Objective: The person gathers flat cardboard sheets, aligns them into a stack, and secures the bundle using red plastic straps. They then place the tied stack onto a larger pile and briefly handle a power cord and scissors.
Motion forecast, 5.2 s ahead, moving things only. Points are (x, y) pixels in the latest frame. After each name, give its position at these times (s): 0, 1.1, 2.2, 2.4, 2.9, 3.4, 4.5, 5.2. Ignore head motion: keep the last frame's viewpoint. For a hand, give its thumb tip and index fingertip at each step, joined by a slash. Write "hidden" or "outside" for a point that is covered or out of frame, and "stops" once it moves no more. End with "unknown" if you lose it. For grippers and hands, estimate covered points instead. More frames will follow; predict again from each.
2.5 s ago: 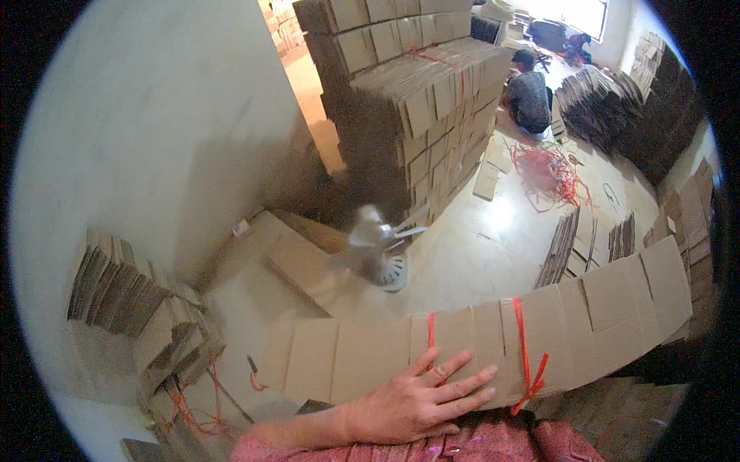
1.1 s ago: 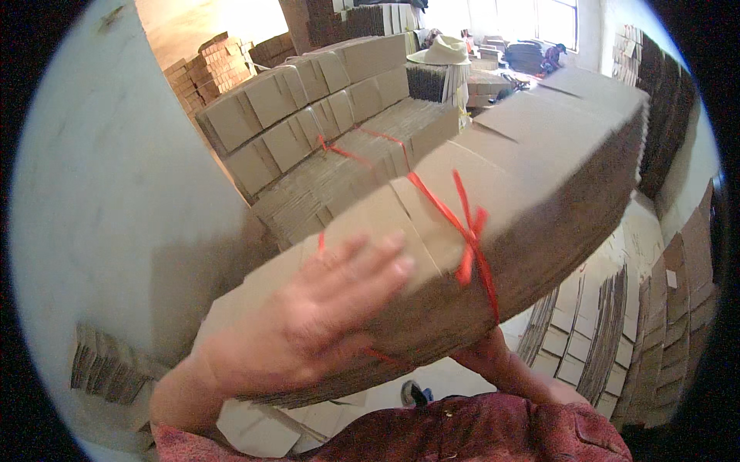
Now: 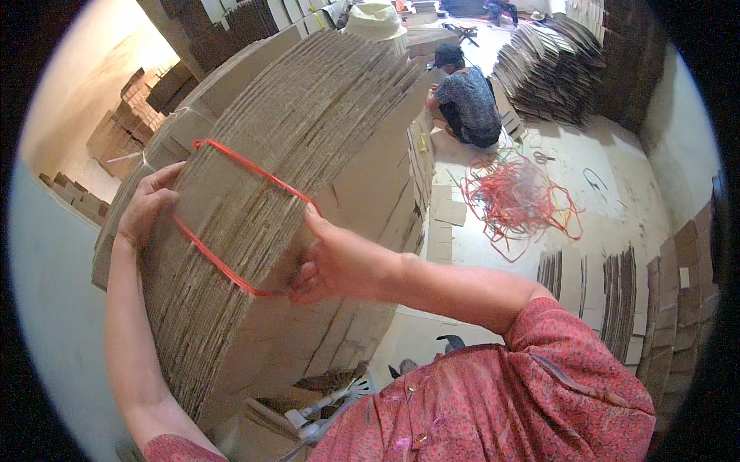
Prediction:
cardboard bundle tied with red straps: (260, 219) (274, 211) (257, 212) (256, 210) (254, 213) (232, 233) stops
left hand: (175, 198)/(190, 164) (216, 183)/(224, 166) (166, 166)/(146, 153) (164, 166)/(147, 153) (165, 165)/(145, 148) (151, 176)/(138, 161) outside outside
right hand: (309, 204)/(291, 265) (315, 216)/(316, 244) (297, 230)/(274, 186) (294, 229)/(274, 185) (293, 225)/(278, 179) (297, 223)/(281, 183) (453, 349)/(448, 346) outside/(389, 459)

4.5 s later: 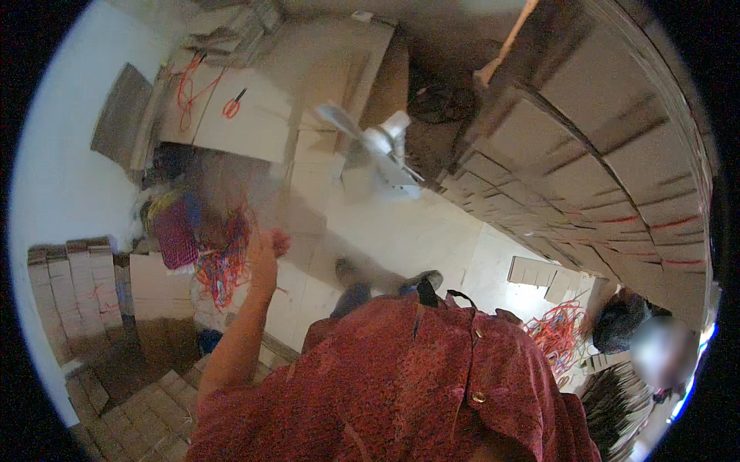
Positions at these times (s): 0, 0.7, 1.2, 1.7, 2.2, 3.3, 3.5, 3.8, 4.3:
small stack of loose flat cardboard sheets: (314, 162) (314, 162) (314, 162) (314, 162) (337, 111) (335, 99) (334, 76) (331, 84) (328, 95)
left hand: (268, 229)/(282, 233) (230, 291)/(236, 295) (213, 256)/(217, 261) (189, 224)/(193, 229) (233, 120)/(237, 116) (334, 35)/(324, 26) (331, 36)/(322, 27) (328, 39)/(320, 28) (332, 32)/(322, 24)
right hand: (487, 321)/(488, 315) (353, 265)/(356, 255) (309, 200)/(308, 192) (293, 150)/(310, 132) (311, 134)/(330, 119) (297, 115)/(316, 105) (320, 74)/(335, 68) (338, 75)/(354, 74) (327, 85)/(344, 81)

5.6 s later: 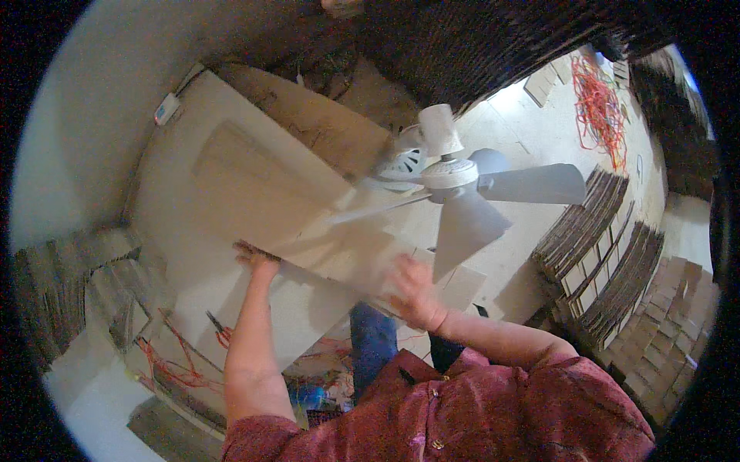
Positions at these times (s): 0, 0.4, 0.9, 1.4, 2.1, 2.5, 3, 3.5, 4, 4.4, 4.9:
small stack of loose flat cardboard sheets: (330, 231) (315, 234) (274, 227) (257, 245) (249, 253) stops
left hand: (281, 247)/(251, 232) (278, 247)/(275, 244) (212, 213)/(197, 213) (210, 245)/(200, 233) (214, 136)/(198, 131) (207, 136)/(185, 140) (212, 135)/(191, 137) (212, 141)/(191, 140) (205, 146)/(185, 146) stops
right hand: (387, 299)/(386, 271) (398, 271)/(404, 253) (311, 206)/(320, 181) (276, 230)/(290, 212) (287, 176)/(305, 149) (254, 166)/(270, 142) (289, 3)/(294, 9) (348, 91)/(348, 85) (391, 137)/(392, 139) (375, 148)/(378, 150) (413, 157)/(417, 160)

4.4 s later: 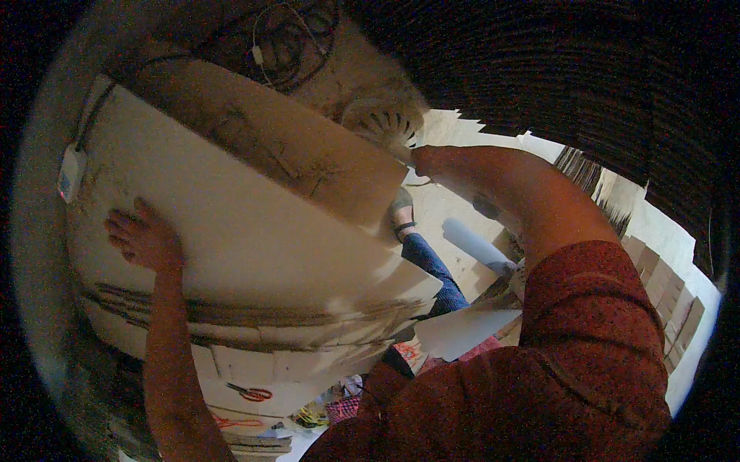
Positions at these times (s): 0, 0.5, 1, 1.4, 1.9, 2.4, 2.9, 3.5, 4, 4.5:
white pedestal fan: (503, 271) (503, 271) (503, 271) (503, 271) (503, 271) (503, 271) (503, 271) (549, 244) (541, 224) (544, 234)
white power cord with inline switch and plug: (257, 55) (259, 55) (259, 56) (258, 56) (298, 33) (312, 110) (216, 322) (258, 382) (231, 407) (257, 427)
left hand: (142, 201)/(112, 213) (140, 206)/(110, 215) (135, 209)/(108, 219) (144, 205)/(116, 214) (142, 201)/(115, 214) (145, 196)/(143, 194) unknown
right hand: (366, 149)/(367, 148) (410, 157)/(412, 158) (414, 161)/(418, 163) (375, 85)/(374, 97) outside/(183, 21) outside/(203, 394) (414, 368)/(408, 355) (508, 214)/(517, 197) (497, 193)/(494, 180) (505, 195)/(503, 182)

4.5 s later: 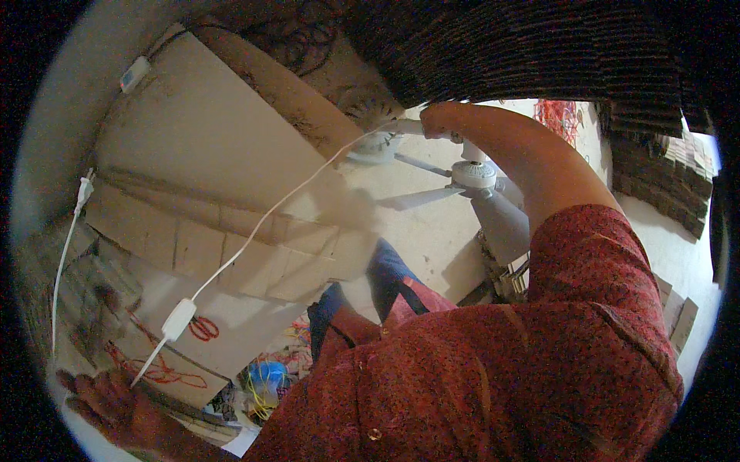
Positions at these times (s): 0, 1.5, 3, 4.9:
white power cord with inline switch and plug: (178, 319) (202, 220) (163, 225) (145, 199)
white power strip: (134, 74) (134, 74) (143, 170) (137, 167)
left hand: (81, 400)/(61, 361) (162, 118)/(146, 107) (150, 181)/(132, 162) (147, 161)/(132, 152)
right hand: (435, 139)/(436, 135) (241, 117)/(240, 108) (134, 72)/(137, 59) (130, 166)/(130, 160)

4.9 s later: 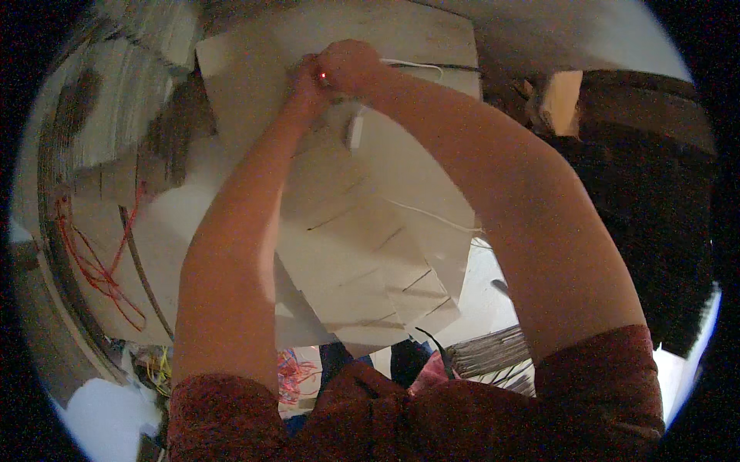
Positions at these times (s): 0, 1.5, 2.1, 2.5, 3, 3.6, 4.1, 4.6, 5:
small stack of loose flat cardboard sheets: (330, 219) (315, 220) (319, 220) (319, 220) (319, 220) (314, 225) (328, 238) (385, 234) (374, 218)
white power cord with inline switch and plug: (355, 131) (483, 147) stops
white power strip: (330, 81) (366, 64) stops
left hand: (343, 89)/(333, 61) (260, 253)/(240, 240) (266, 250)/(248, 235) (259, 261)/(246, 245) (261, 262)/(249, 244) (262, 256)/(253, 238) (299, 276)/(294, 256) (288, 296)/(279, 279) (233, 284)/(228, 272)
right hand: (334, 75)/(335, 69) (390, 247)/(409, 234) (395, 223)/(404, 211) (390, 142)/(392, 130) (354, 72)/(362, 61) (366, 223)/(377, 208) (364, 249)/(363, 238) (400, 314)/(424, 285) (392, 295)/(421, 264)

